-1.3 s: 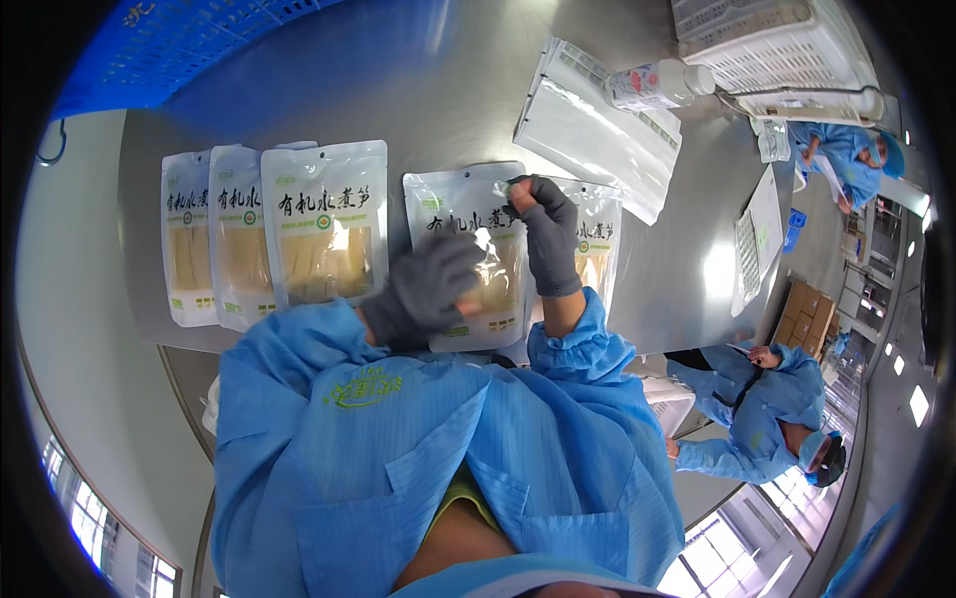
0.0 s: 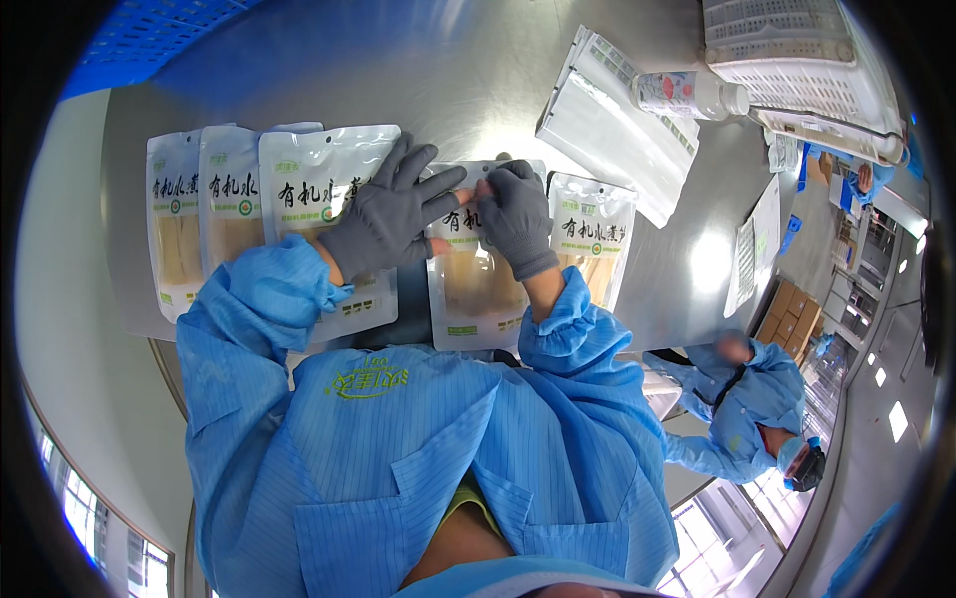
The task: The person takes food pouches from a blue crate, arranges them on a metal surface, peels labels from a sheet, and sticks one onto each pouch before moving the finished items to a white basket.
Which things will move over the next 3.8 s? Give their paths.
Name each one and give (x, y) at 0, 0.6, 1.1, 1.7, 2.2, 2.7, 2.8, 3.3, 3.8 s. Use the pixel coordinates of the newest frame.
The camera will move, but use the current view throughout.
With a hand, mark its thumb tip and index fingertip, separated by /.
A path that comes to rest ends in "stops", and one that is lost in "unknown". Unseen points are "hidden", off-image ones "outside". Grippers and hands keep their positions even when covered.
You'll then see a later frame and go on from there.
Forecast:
bamboo shoot pouch: (478, 257) (486, 259) (530, 230) stops
bamboo shoot pouch: (326, 224) (326, 224) (326, 224) (419, 246) (417, 249) (414, 250) (415, 250) (419, 252) (424, 254)
left hand: (443, 257)/(458, 203) (428, 256)/(425, 201) (442, 305)/(472, 258) (431, 275)/(420, 214) (371, 260)/(403, 207) (375, 260)/(395, 216) (376, 254)/(395, 208) (379, 234)/(390, 195) (374, 229)/(385, 182)
right hand: (481, 186)/(490, 187) (509, 175)/(509, 163) (598, 132)/(608, 115) (460, 162)/(453, 159) (421, 175)/(431, 172) (421, 176)/(432, 173) (420, 176)/(433, 175) (420, 174)/(438, 149) (418, 153)/(418, 138)

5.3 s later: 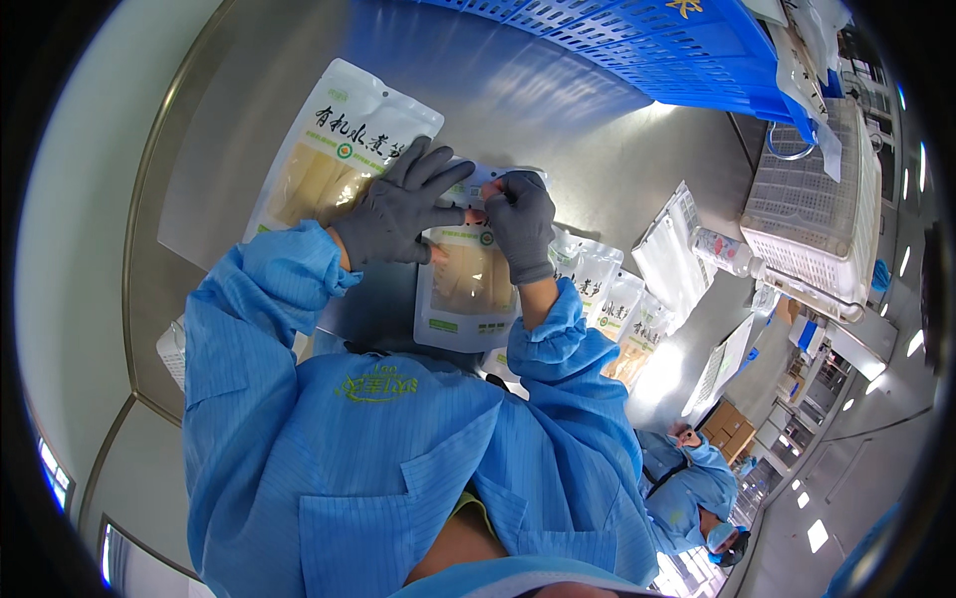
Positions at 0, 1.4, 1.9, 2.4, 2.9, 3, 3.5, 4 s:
bamboo shoot pouch: (332, 167) (342, 165) (344, 196) (365, 212) (349, 214) (352, 214) (362, 214) (370, 217)
small sticker label: hidden hidden hidden (367, 151) (349, 157) (348, 156) hidden hidden
left hand: (435, 258)/(469, 214) (432, 205)/(466, 170) (325, 228)/(309, 182) (329, 220)/(343, 164) (339, 224)/(351, 165) (338, 223)/(348, 166) (332, 197)/(326, 158) (332, 195)/(313, 161)
right hand: (490, 188)/(496, 187) (657, 237)/(670, 228) (647, 234)/(656, 228) (379, 148)/(384, 139) (349, 139)/(359, 136) (347, 141)/(357, 138) (362, 142)/(375, 129) (360, 127)/(372, 115)

